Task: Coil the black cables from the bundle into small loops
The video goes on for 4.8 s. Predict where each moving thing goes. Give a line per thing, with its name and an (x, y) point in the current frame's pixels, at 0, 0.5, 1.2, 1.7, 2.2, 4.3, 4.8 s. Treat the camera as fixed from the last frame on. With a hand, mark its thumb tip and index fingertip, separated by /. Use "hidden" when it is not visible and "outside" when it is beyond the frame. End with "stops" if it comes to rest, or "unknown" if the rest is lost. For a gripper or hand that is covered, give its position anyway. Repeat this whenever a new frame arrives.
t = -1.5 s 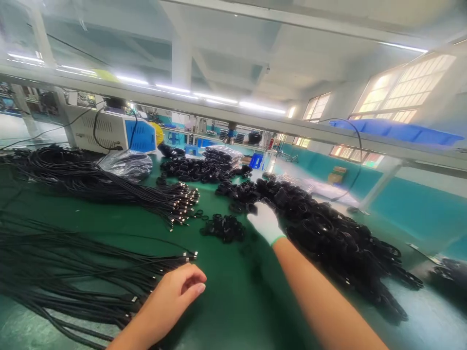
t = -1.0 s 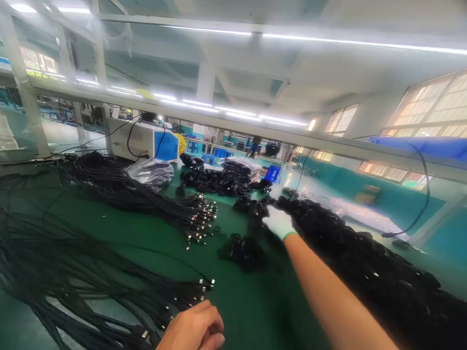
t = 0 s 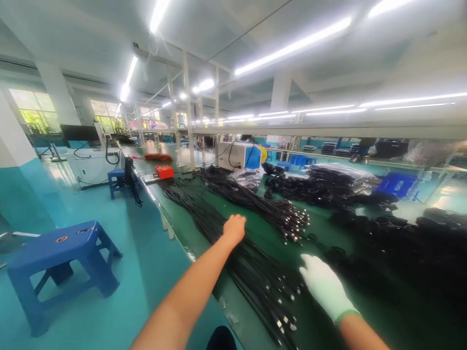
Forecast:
black cable: hidden (289, 265) outside (459, 320) outside outside outside
left hand: (247, 228)/(245, 222) (285, 259)/(288, 250) (435, 333)/(435, 345) (351, 289)/(346, 288) unknown
right hand: (305, 267)/(301, 258) (340, 300)/(329, 283) outside outside outside outside outside

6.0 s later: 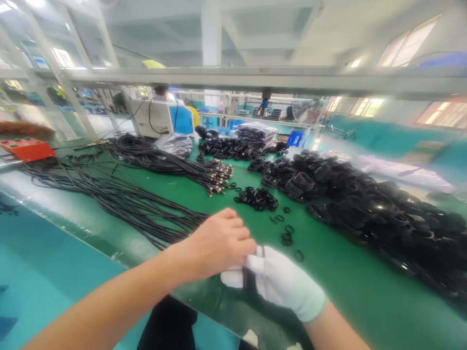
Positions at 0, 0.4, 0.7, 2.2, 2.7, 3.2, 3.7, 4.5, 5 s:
black cable: (249, 273) (253, 276) (255, 281) (254, 277) (259, 279) (253, 273) (252, 259) (249, 260) (254, 254)
left hand: (249, 255)/(239, 255) (252, 250)/(248, 253) (249, 259)/(246, 258) (243, 266)/(255, 268) (255, 274)/(269, 271) (243, 258)/(261, 260) (245, 244)/(247, 238) (240, 250)/(244, 242) (243, 257)/(245, 251)
right hand: (247, 256)/(232, 254) (250, 268)/(232, 265) (253, 271)/(234, 274) (249, 302)/(233, 319) (256, 299)/(238, 323) (245, 301)/(233, 245) (249, 261)/(236, 253) (237, 266)/(234, 266) (247, 251)/(239, 251)

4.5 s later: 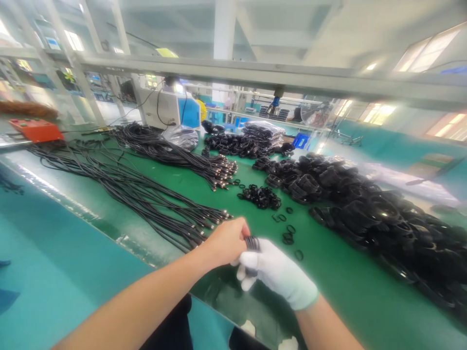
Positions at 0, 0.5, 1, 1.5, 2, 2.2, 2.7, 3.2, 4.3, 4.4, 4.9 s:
black cable: (252, 253) (257, 247) (255, 248) (270, 252) (274, 231) (273, 232) (269, 231) (252, 246) (263, 235) (262, 236) (255, 233)
small black elastic band: hidden hidden hidden hidden (255, 236) (249, 239) (244, 254) (255, 262) hidden hidden hidden
left hand: (243, 243)/(246, 237) (246, 250)/(249, 244) (240, 238)/(248, 239) (293, 238)/(295, 241) (262, 227)/(255, 234) (253, 232)/(247, 240) (239, 259)/(247, 254) (251, 269)/(257, 243) (259, 228)/(272, 218) (257, 230)/(271, 216) (253, 236)/(251, 239)
right hand: (242, 257)/(237, 258) (251, 244)/(242, 244) (243, 257)/(240, 250) (266, 272)/(246, 254) (257, 226)/(263, 223) (270, 235)/(259, 228) (255, 245)/(253, 230) unknown

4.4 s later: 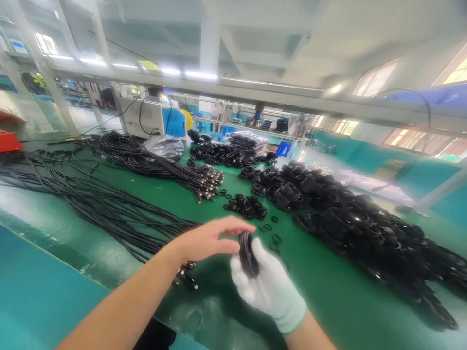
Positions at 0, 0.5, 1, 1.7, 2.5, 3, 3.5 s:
black cable: (248, 254) (241, 251) (238, 254) (259, 236) hidden hidden hidden
black cable: hidden hidden hidden hidden hidden (157, 226) (207, 256)
left hand: (243, 248)/(256, 232) (239, 254)/(237, 258) (231, 251)/(231, 258) (220, 219)/(220, 219) (192, 229)/(194, 225) (152, 227)/(158, 228) (208, 250)/(211, 253)
right hand: (254, 239)/(235, 252) (236, 268)/(231, 243) (231, 269)/(227, 253) (264, 223)/(252, 223) unknown

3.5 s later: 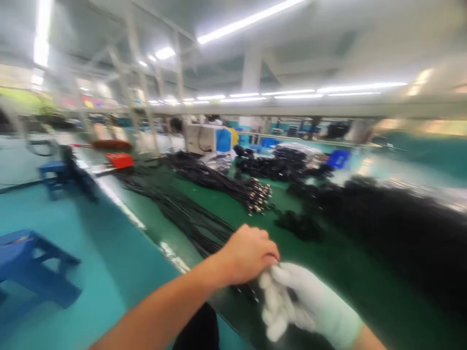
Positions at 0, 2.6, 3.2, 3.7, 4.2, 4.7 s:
black cable: (276, 265) (357, 293) (324, 309) (324, 289) (306, 317) (321, 282)
right hand: (273, 267)/(263, 286) (365, 276)/(340, 273) (337, 305)/(309, 299) (332, 264)/(313, 251) (308, 304)/(298, 296) (329, 258)/(312, 244)

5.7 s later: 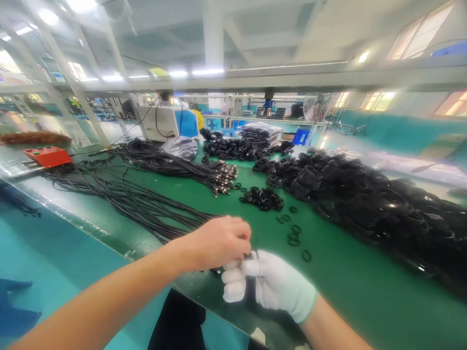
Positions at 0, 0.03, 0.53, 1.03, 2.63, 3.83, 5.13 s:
black cable: (250, 277) (250, 280) (248, 271) (249, 262) (248, 267) (245, 262) (245, 258)
left hand: (244, 248)/(240, 254) (244, 250)/(238, 257) (241, 251)/(244, 253) (236, 255)/(243, 253) (239, 250)/(253, 254) (244, 249)/(244, 245) (233, 247)/(242, 245)

